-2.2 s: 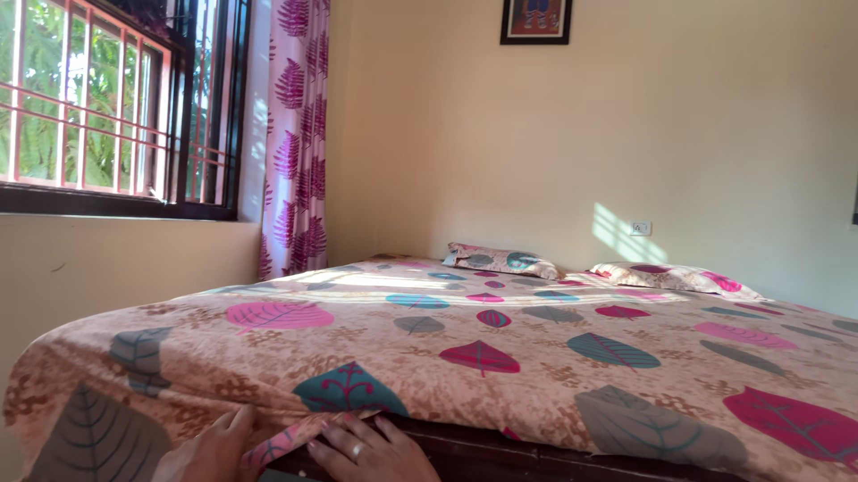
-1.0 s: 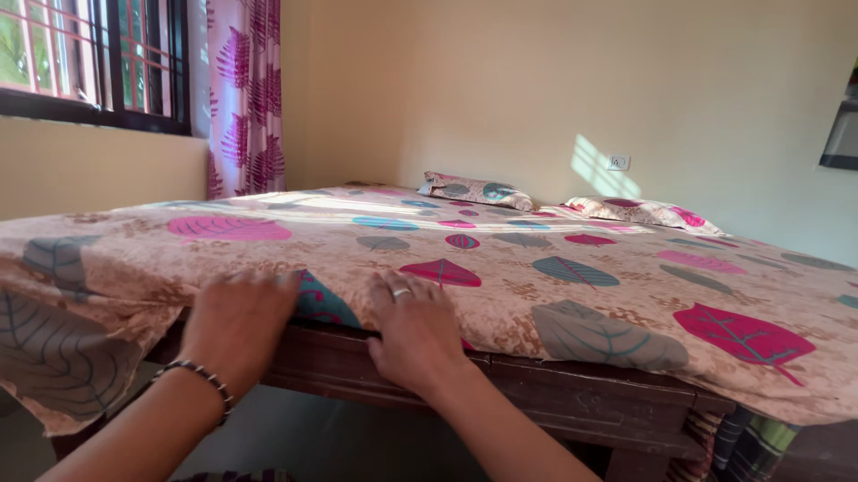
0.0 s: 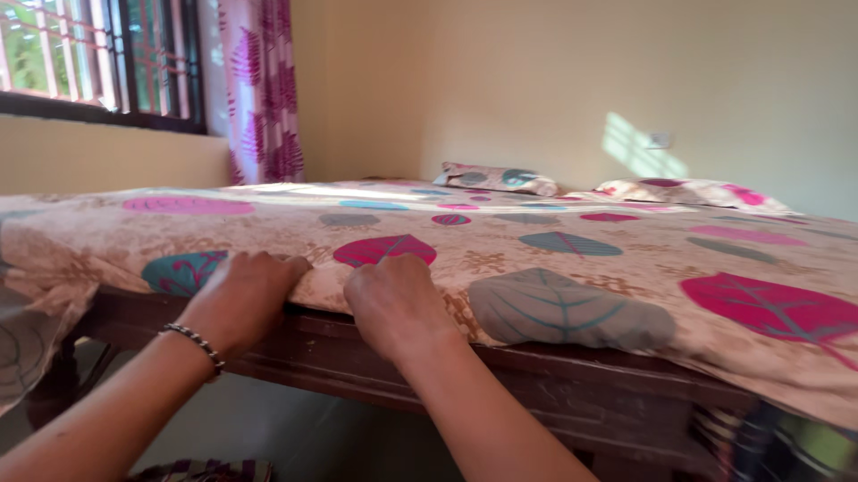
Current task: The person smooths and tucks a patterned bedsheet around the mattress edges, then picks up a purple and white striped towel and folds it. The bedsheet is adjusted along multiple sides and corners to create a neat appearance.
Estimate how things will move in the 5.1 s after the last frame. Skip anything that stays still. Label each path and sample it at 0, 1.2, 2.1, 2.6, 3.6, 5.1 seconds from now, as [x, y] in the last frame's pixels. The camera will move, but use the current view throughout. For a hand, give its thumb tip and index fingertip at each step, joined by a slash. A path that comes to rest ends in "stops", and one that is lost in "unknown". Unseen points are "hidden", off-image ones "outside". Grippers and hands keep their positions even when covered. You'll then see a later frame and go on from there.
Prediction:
leaf-patterned bedsheet: [450, 228] [328, 195] [305, 177] [302, 183] [314, 208] [358, 209]
left hand: [278, 292]/[296, 272] [239, 299]/[262, 267] [79, 292]/[85, 281] [36, 294]/[33, 257] [30, 315]/[39, 292] [124, 312]/[131, 310]
right hand: [375, 300]/[377, 305] [293, 308]/[291, 275] [71, 308]/[56, 282] [49, 297]/[39, 279] [104, 286]/[89, 256] [25, 285]/[35, 257]

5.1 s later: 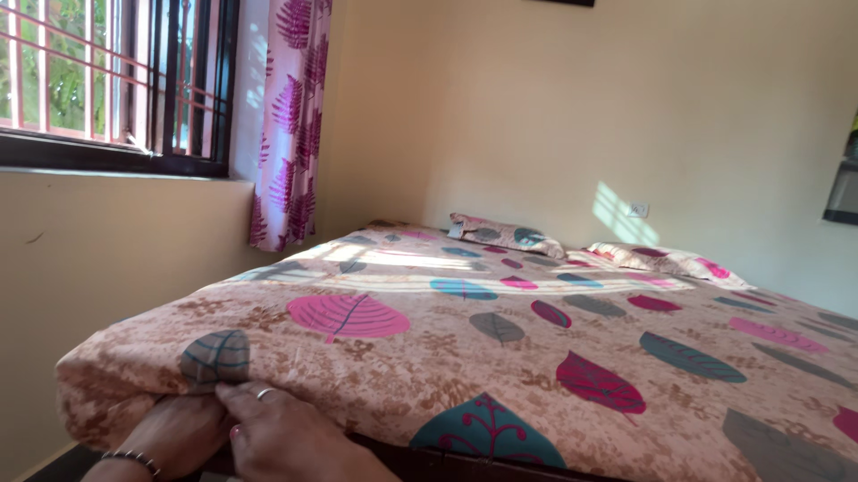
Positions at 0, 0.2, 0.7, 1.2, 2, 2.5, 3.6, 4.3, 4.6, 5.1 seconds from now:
leaf-patterned bedsheet: [544, 319] [542, 318] [539, 320] [536, 326] [530, 309] [531, 311] [527, 306] [536, 314] stops
left hand: [230, 425]/[230, 419] [191, 443]/[204, 422] [149, 393]/[127, 387] [168, 399]/[165, 392] [160, 381]/[144, 379] [187, 355]/[221, 306] [176, 366]/[214, 308] [113, 336]/[161, 291] [109, 364]/[131, 285] [186, 368]/[243, 312]
right hand: [229, 428]/[217, 385] [238, 451]/[224, 393] [237, 461]/[226, 402] [251, 476]/[236, 421] [191, 440]/[194, 381] [163, 434]/[198, 378] [198, 477]/[181, 429] [291, 407]/[284, 331] [292, 408]/[285, 335] [302, 404]/[295, 336]

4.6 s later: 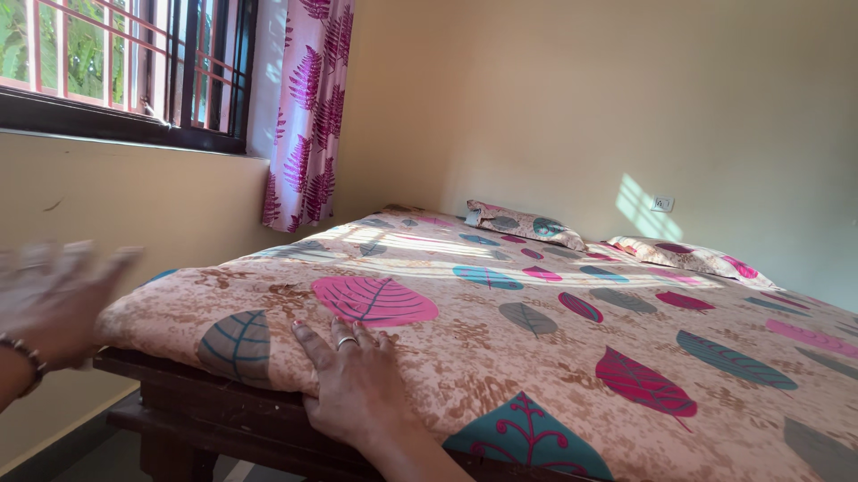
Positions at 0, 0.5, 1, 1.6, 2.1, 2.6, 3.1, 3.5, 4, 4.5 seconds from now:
leaf-patterned bedsheet: [574, 312] [571, 311] [579, 308] [591, 323] [591, 307] [575, 302] [577, 306] [583, 308] [585, 302] [579, 302]
left hand: [115, 337]/[141, 256] [195, 347]/[257, 291] [169, 356]/[210, 281] [277, 288]/[272, 288] [413, 334]/[411, 316] [251, 290]/[237, 273] [195, 282]/[184, 284] [209, 300]/[195, 292] [416, 332]/[406, 323] [262, 292]/[257, 271]
right hand: [306, 396]/[301, 318] [317, 392]/[312, 319] [278, 405]/[244, 309] [545, 359]/[550, 332] [498, 367]/[508, 343] [256, 336]/[266, 308] [241, 343]/[257, 304] [334, 381]/[320, 362] [607, 362]/[605, 356] [444, 342]/[448, 322]

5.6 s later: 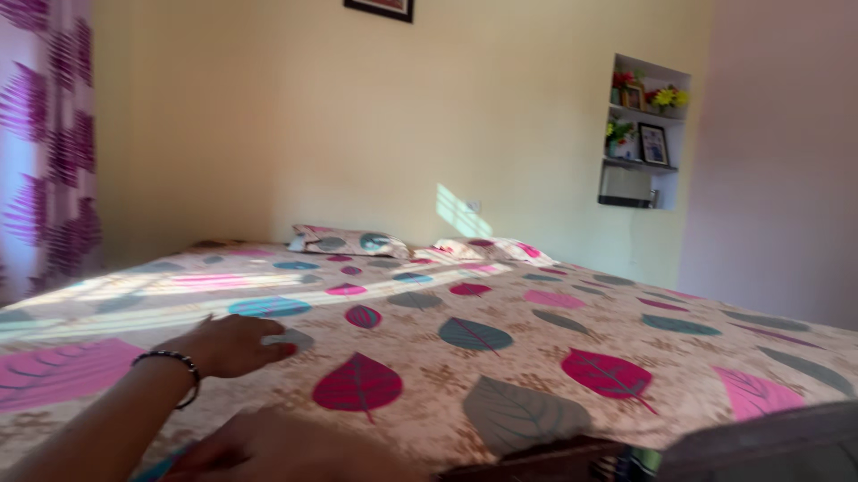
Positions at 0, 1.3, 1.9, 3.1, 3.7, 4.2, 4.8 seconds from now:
leaf-patterned bedsheet: [389, 321] [414, 329] [397, 322] [380, 330] [406, 336] stops
left hand: [290, 352]/[278, 330] [398, 454]/[438, 388] [315, 469]/[371, 392] outside outside outside outside
right hand: [263, 458]/[254, 448] [493, 448]/[466, 383] [405, 468]/[410, 392] outside outside outside outside

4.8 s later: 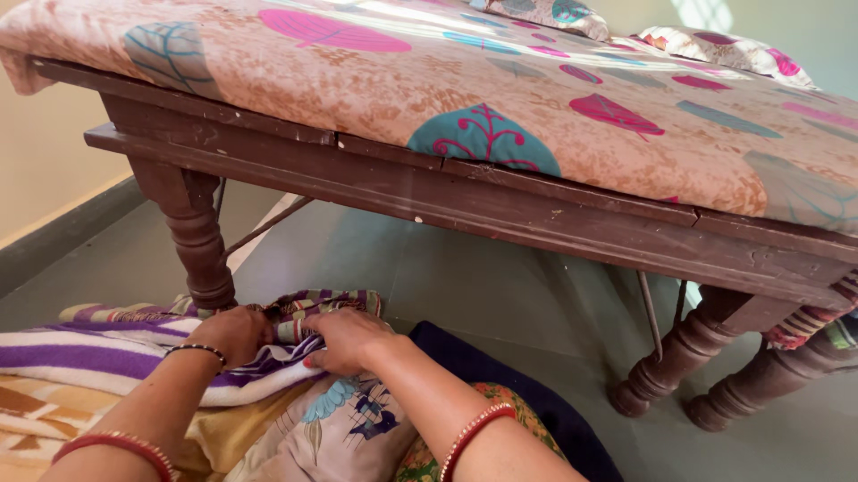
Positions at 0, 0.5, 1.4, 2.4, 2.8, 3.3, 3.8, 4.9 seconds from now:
purple and white striped towel: [221, 375] [129, 347] [361, 47] outside outside outside outside outside
left hand: [260, 348]/[266, 344] [267, 332]/[271, 328] outside outside outside outside outside outside
right hand: [308, 366]/[303, 326] [303, 360]/[302, 322] outside outside outside outside unknown

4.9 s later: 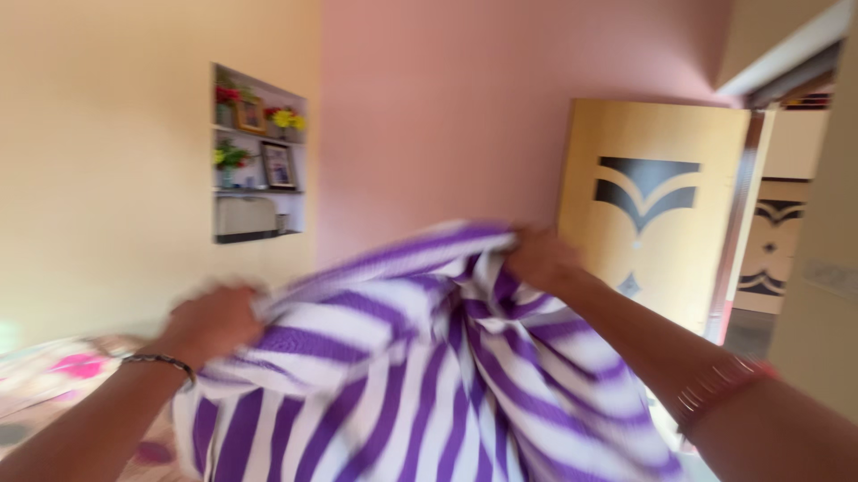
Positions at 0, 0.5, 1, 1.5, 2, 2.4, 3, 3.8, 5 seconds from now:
purple and white striped towel: [422, 375] [160, 203] outside [9, 231] outside outside outside outside outside
left hand: [262, 330]/[254, 305] outside outside outside outside outside outside outside outside
right hand: [514, 252]/[523, 235] [317, 48]/[320, 42] [228, 53]/[218, 37] [195, 74]/[191, 70] [126, 151]/[124, 144] [15, 225]/[35, 229] outside outside [41, 250]/[62, 247]

